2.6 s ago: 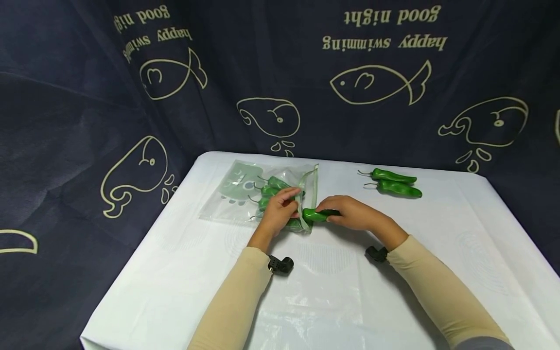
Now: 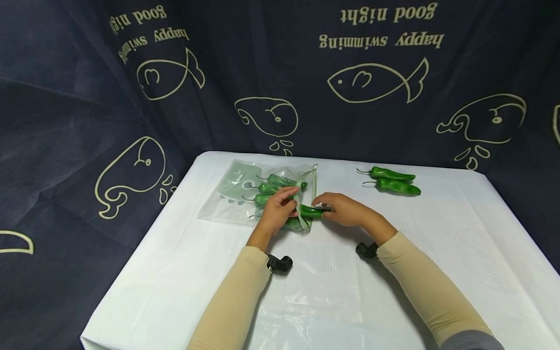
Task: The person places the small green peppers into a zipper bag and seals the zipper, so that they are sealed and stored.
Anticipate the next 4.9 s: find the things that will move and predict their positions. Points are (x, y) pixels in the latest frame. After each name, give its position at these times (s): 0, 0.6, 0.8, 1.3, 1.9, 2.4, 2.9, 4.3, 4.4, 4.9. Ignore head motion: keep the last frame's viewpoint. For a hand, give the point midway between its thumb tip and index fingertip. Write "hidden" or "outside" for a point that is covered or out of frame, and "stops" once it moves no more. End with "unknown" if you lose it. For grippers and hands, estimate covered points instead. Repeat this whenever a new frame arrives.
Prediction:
small green pepper: (309, 212) (309, 212) (308, 212) (306, 212) (302, 212) (303, 213) (302, 211) (264, 206) stops
right hand: (318, 210) (317, 212) (315, 212) (311, 212) (305, 212) (311, 213) (308, 211) (305, 209) (306, 208) (335, 196)

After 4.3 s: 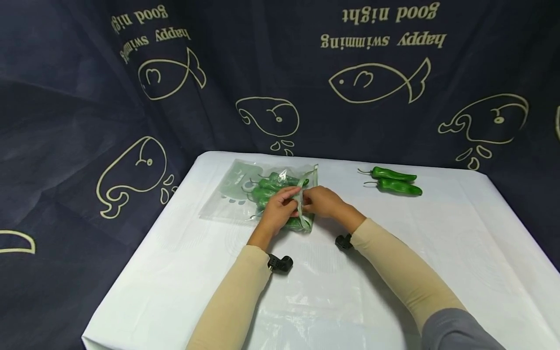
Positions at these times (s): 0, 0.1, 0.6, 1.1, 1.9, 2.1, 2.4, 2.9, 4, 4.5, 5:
small green pepper: (400, 188) (400, 188) (400, 188) (400, 188) (393, 187) (394, 188) (394, 187) (391, 188) (375, 192) (360, 196) (342, 204)
right hand: (306, 209) (307, 208) (336, 196) (376, 187) (398, 191) (399, 191) (399, 190) (399, 190) (381, 195) (366, 199) (347, 206)

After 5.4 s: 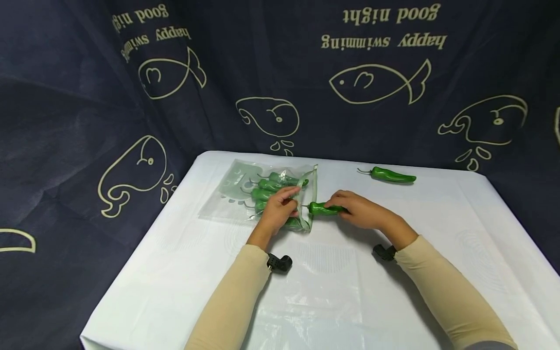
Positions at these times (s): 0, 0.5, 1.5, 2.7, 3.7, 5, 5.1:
small green pepper: (328, 209) (316, 213) (312, 213) (310, 214) stops
right hand: (333, 211) (319, 215) (313, 215) (314, 213) (308, 213) (312, 213) (313, 213)

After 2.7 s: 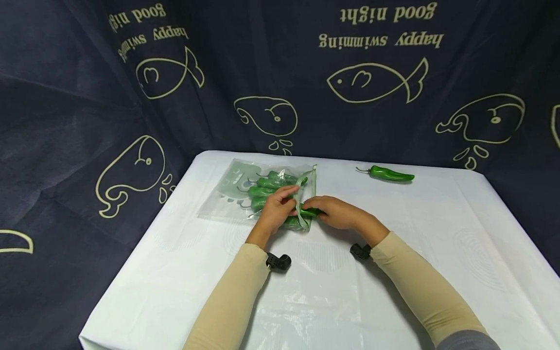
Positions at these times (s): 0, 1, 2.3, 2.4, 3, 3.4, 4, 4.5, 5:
small green pepper: (308, 213) (304, 212) (305, 212) (305, 212) (305, 212) (300, 211) (265, 206) stops
right hand: (312, 213) (306, 213) (310, 212) (311, 212) (313, 214) (306, 212) (303, 210) (301, 208) (316, 198)

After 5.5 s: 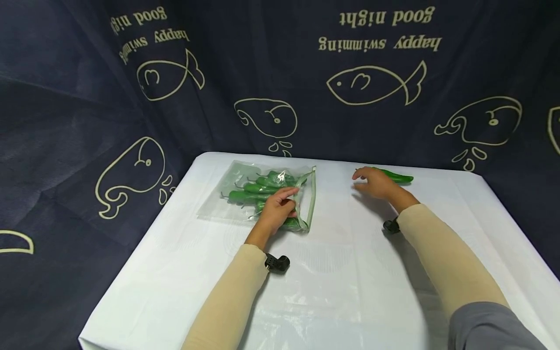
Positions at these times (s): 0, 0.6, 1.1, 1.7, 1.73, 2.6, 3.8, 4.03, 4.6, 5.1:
small green pepper: (395, 177) (384, 174) (382, 176) (378, 179) (378, 179) (372, 181) (345, 197) (339, 201) (325, 211) (316, 214)
right hand: (355, 183) (386, 177) (383, 178) (382, 180) (381, 180) (376, 182) (345, 200) (340, 204) (327, 214) (317, 217)

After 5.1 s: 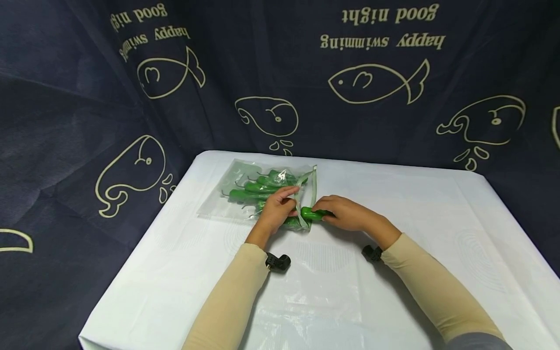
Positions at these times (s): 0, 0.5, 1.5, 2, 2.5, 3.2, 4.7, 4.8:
small green pepper: (318, 214) (311, 214) (311, 214) (309, 211) (311, 211) (307, 211) stops

